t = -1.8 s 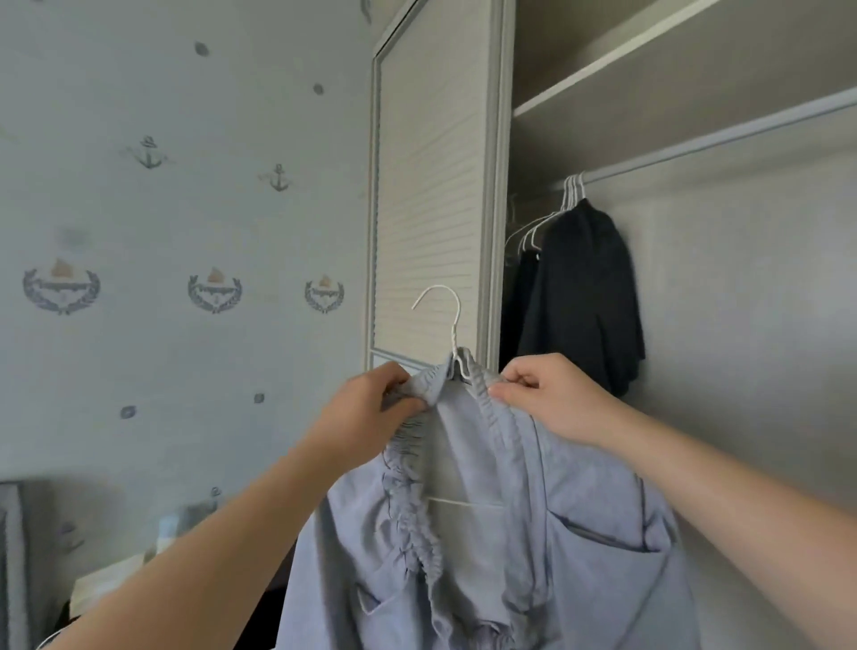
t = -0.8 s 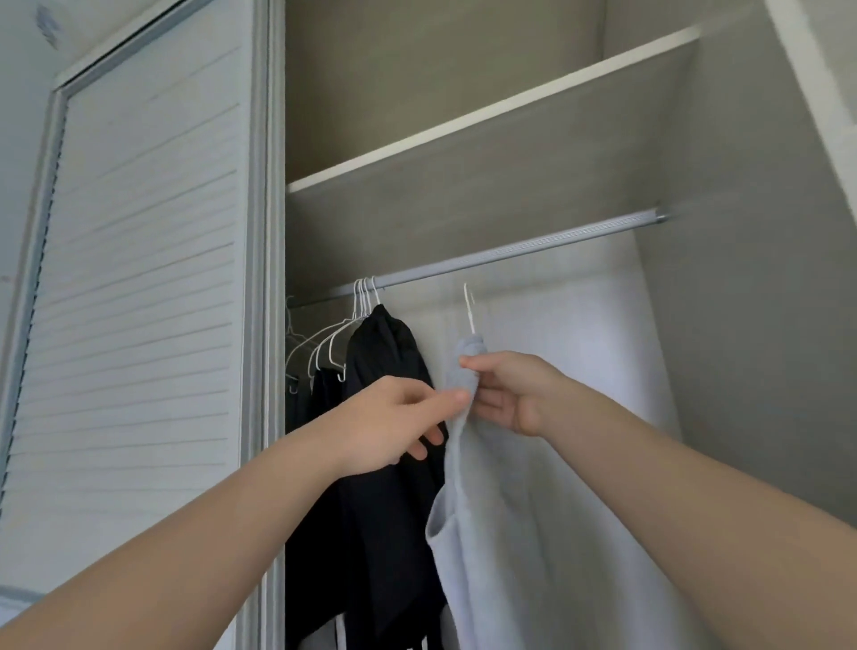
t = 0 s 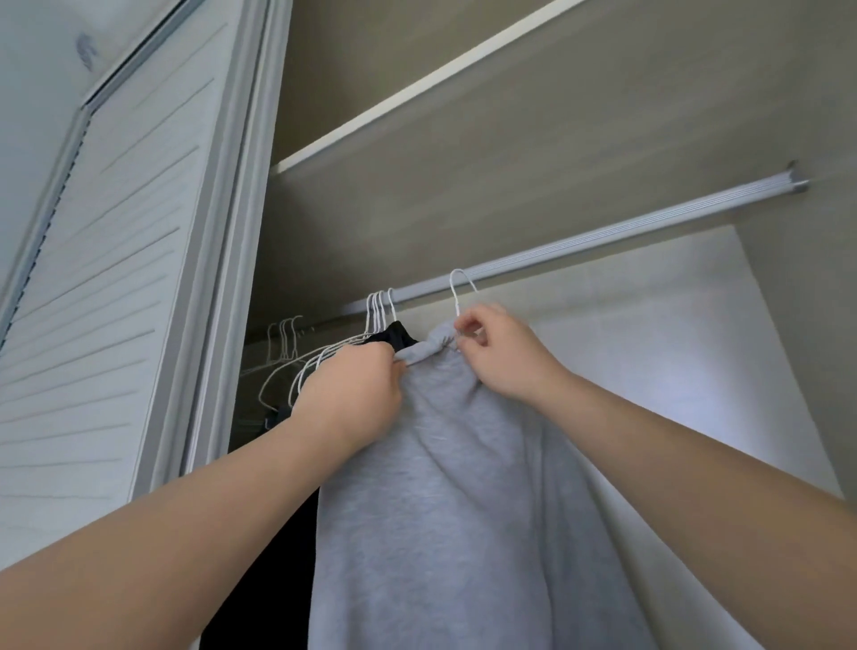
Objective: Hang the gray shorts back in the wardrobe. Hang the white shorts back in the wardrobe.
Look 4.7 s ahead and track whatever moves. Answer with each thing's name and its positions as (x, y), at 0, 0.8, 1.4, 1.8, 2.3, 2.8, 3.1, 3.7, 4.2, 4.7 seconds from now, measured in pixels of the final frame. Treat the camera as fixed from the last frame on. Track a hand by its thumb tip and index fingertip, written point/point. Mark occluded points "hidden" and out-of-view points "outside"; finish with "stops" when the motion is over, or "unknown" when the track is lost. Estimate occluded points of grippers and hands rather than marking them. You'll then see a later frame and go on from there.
gray shorts on a hanger: (455, 509) (418, 463) (417, 477) (452, 533) (438, 522) stops
left hand: (398, 355)/(382, 382) (378, 342)/(376, 344) (360, 362)/(359, 349) (314, 397)/(303, 348) unknown
right hand: (464, 339)/(456, 331) (418, 362)/(400, 317) (417, 368)/(401, 325) (371, 383)/(377, 345) unknown

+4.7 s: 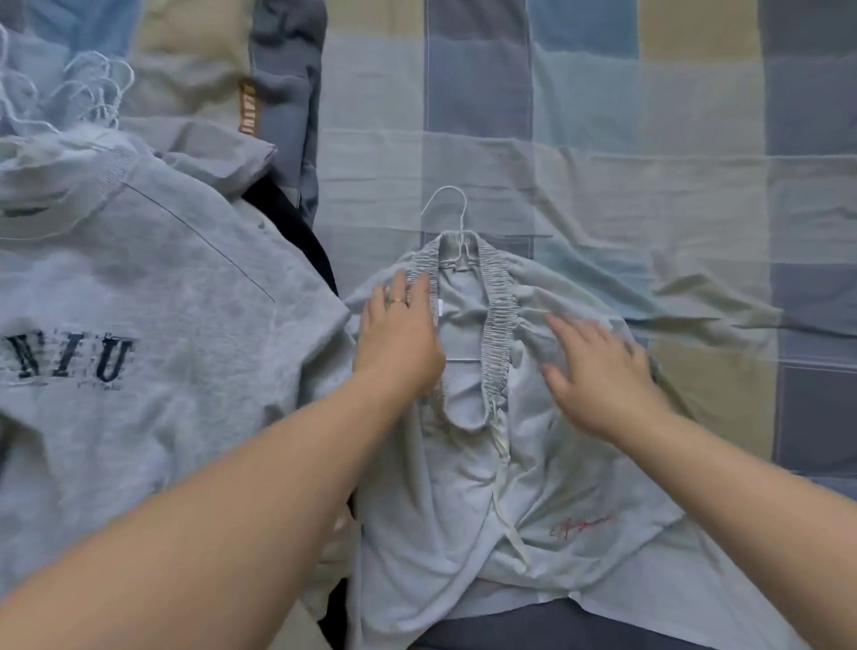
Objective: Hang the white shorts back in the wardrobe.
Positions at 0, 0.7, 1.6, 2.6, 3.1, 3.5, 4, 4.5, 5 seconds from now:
left hand: (430, 324)/(419, 268) (436, 289)/(433, 278) unknown
right hand: (544, 360)/(550, 311) (567, 313)/(574, 278) unknown

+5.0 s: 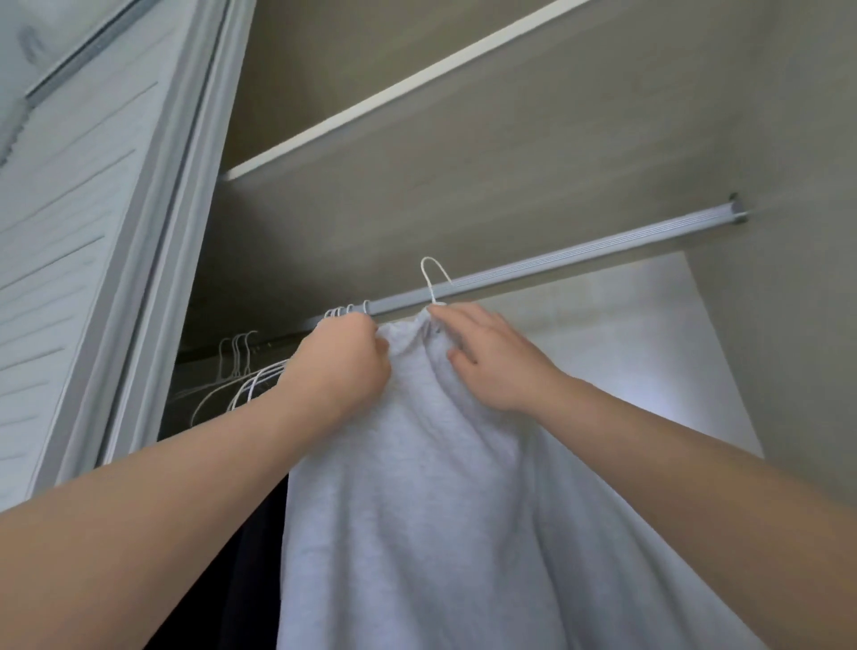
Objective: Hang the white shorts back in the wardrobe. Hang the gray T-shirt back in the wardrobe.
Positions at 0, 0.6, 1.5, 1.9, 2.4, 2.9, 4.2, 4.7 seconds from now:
white shorts on a hanger: (449, 509) (388, 479) (397, 544) (397, 514) stops
left hand: (371, 336)/(361, 357) (357, 340)/(355, 343) (318, 380)/(305, 352) unknown
right hand: (453, 349)/(430, 306) (403, 369)/(385, 323) (365, 377)/(370, 334) outside unknown

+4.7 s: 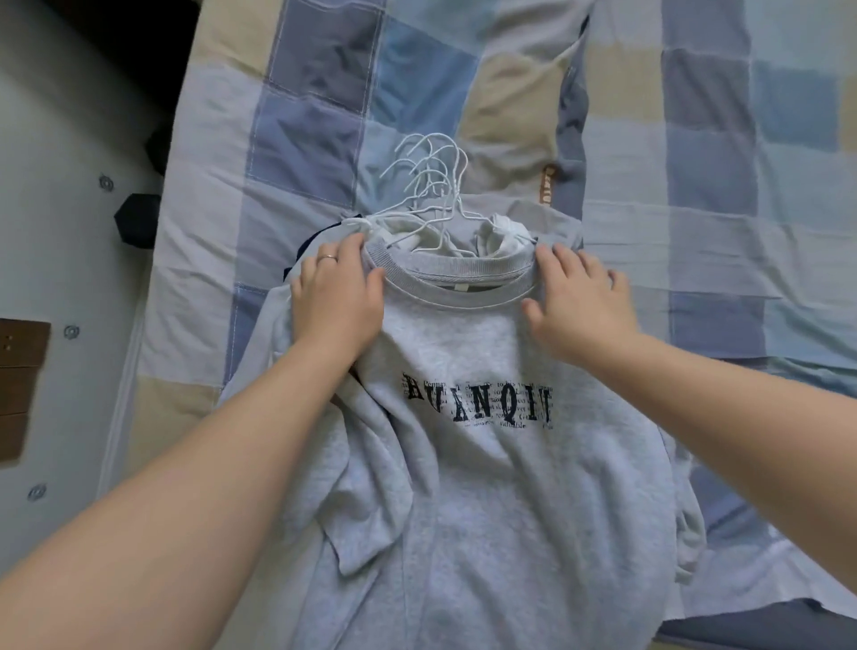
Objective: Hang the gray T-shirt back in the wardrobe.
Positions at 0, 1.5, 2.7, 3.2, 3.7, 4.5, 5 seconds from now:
gray T-shirt with black lettering on a hanger: (475, 462) outside hidden hidden hidden hidden hidden

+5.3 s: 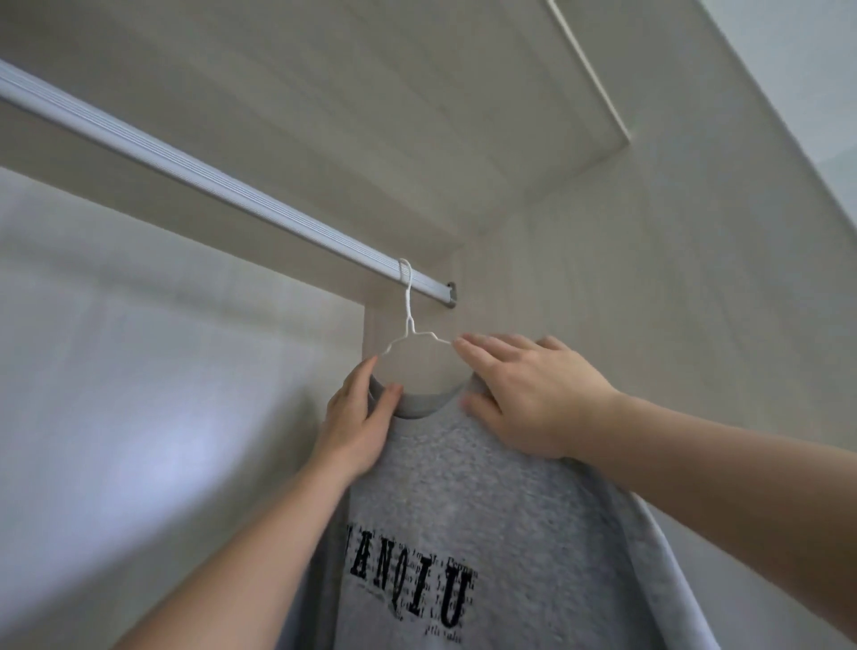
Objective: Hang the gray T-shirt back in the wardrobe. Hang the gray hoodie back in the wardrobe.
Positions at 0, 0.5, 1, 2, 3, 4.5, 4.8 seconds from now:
gray T-shirt with black lettering on a hanger: (449, 570) (501, 552) (551, 649) stops
left hand: (396, 379)/(378, 351) (456, 392)/(426, 361) (494, 440)/(462, 390) unknown
right hand: (461, 386)/(457, 338) (498, 414)/(496, 341) (593, 463)/(575, 374) unknown

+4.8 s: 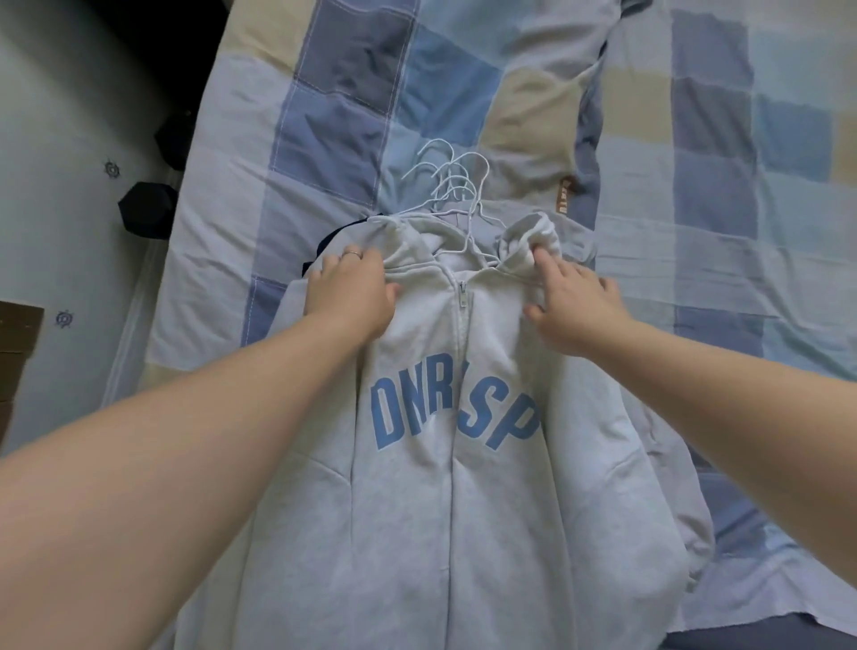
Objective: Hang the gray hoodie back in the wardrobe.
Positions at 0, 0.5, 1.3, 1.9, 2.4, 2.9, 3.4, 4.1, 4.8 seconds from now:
light gray zip hoodie with blue lettering on a hanger: (455, 469) (458, 485) outside outside hidden hidden hidden hidden hidden
left hand: (391, 280)/(372, 257) (370, 310)/(371, 313) unknown
right hand: (530, 300)/(538, 243) (563, 318)/(571, 319) unknown

